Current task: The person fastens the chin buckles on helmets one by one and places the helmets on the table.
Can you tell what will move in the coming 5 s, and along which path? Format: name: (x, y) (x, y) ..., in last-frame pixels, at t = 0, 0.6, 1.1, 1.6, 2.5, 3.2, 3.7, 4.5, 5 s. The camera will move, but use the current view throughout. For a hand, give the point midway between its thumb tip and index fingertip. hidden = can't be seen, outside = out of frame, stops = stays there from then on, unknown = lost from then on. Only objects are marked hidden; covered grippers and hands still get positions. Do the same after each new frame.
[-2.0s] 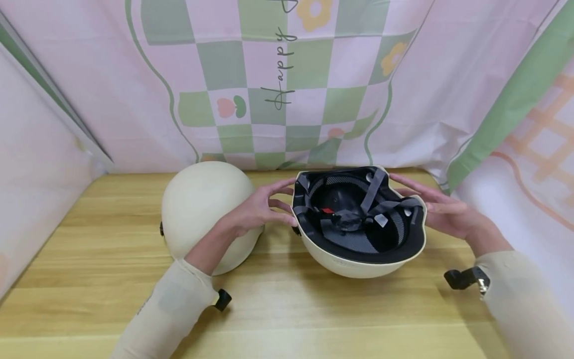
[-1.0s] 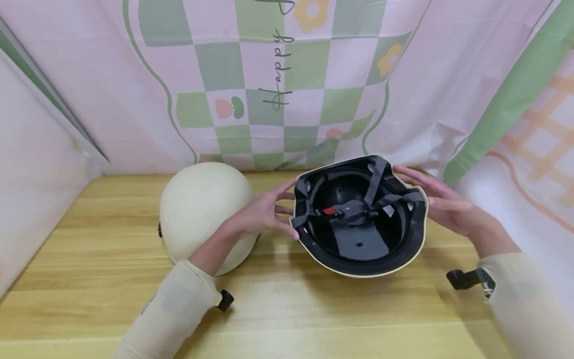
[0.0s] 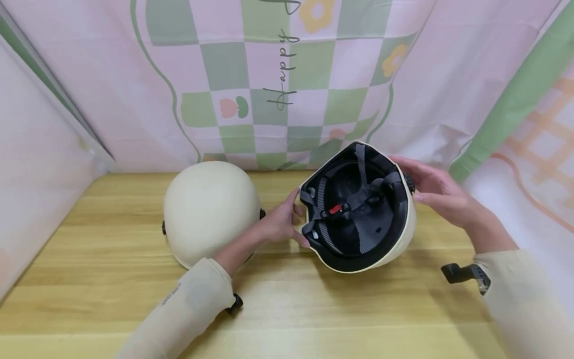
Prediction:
cream helmet with black lining: (359, 207) (360, 205) (360, 208) (358, 212) (357, 210) (368, 206) (370, 205) (362, 208) (357, 211)
left hand: (316, 212) (321, 217) (327, 198) (386, 167) (384, 169) (352, 158) (335, 169) (322, 181) (330, 188)
right hand: (413, 178) (409, 181) (410, 183) (408, 183) (405, 183) (416, 178) (422, 185) (420, 202) (417, 202)

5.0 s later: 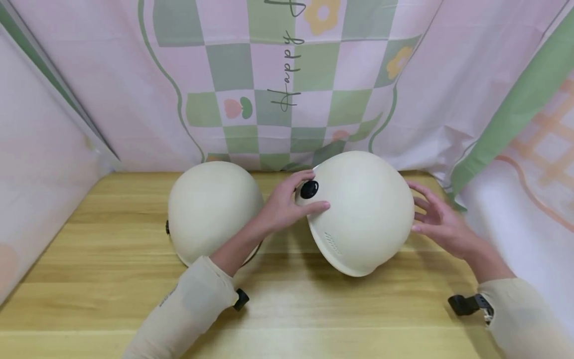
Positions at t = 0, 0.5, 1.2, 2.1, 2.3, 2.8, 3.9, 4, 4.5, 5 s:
cream helmet with black lining: (360, 212) (353, 214) (347, 216) stops
left hand: (333, 189) (338, 195) (332, 196) (330, 201) (330, 202) (330, 201) (306, 185) (299, 184) (251, 172) (209, 173)
right hand: (419, 204) (410, 201) (405, 200) (398, 200) (398, 200) (398, 200) (371, 184) (359, 186) (318, 191) (285, 199)

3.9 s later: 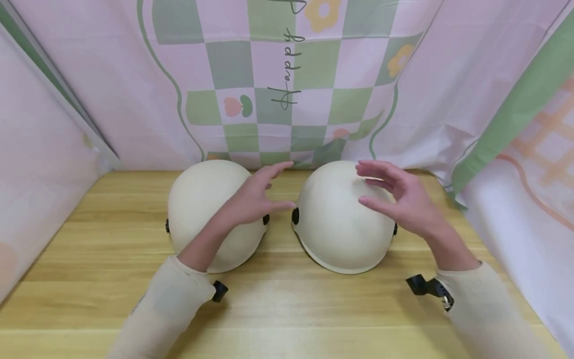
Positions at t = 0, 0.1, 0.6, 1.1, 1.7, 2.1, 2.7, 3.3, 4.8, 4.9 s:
cream helmet with black lining: (217, 215) (217, 215) (217, 215) (217, 215) (217, 215) (217, 215) (216, 214) (216, 214) (225, 207) (226, 206)
left hand: (306, 183) (299, 183) (251, 170) (208, 172) (193, 193) (189, 202) (190, 202) stops
right hand: (372, 182) (360, 184) (319, 189) (285, 197) (264, 203) (261, 201) (257, 199) (258, 198) (273, 174) (274, 172)

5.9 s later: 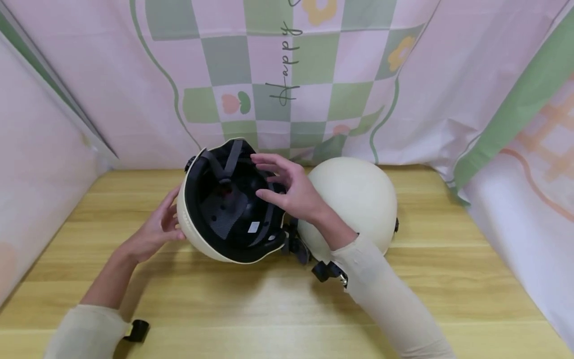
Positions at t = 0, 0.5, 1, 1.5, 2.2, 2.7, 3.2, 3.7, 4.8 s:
cream helmet with black lining: (231, 202) (229, 207) (213, 206) (198, 208) (192, 213) stops
left hand: (201, 205) (193, 206) (172, 204) (159, 211) (152, 216) (152, 220) (154, 220) (155, 220) (178, 206)
right hand: (267, 173) (280, 175) (282, 179) (281, 189) (273, 199) (269, 209) (269, 214) (274, 215) (282, 181)

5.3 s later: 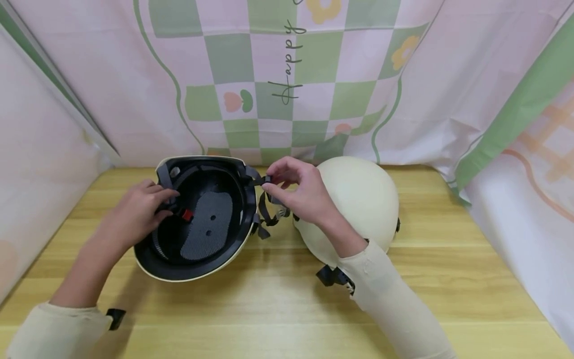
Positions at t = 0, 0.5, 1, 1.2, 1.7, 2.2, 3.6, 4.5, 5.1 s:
left hand: (187, 203) (188, 205) (191, 205) (193, 203) (191, 192) (198, 193) (193, 192) (193, 195) (195, 196)
right hand: (277, 181) (272, 181) (269, 179) (268, 180) (260, 183) (249, 178) (219, 189) (216, 194) (215, 196)

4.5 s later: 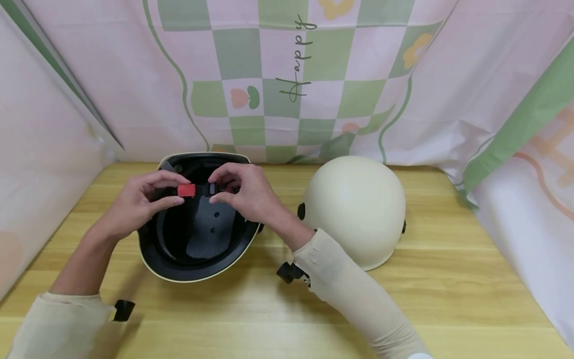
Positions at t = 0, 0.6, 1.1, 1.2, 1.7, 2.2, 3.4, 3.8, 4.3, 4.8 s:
left hand: (198, 192) (200, 193) (199, 192) (198, 192) (199, 193) (199, 193) (202, 196) (203, 196) (197, 200) (178, 192)
right hand: (222, 191) (221, 194) (222, 192) (222, 193) (222, 191) (221, 191) (218, 194) (230, 190) (259, 177) (266, 183)

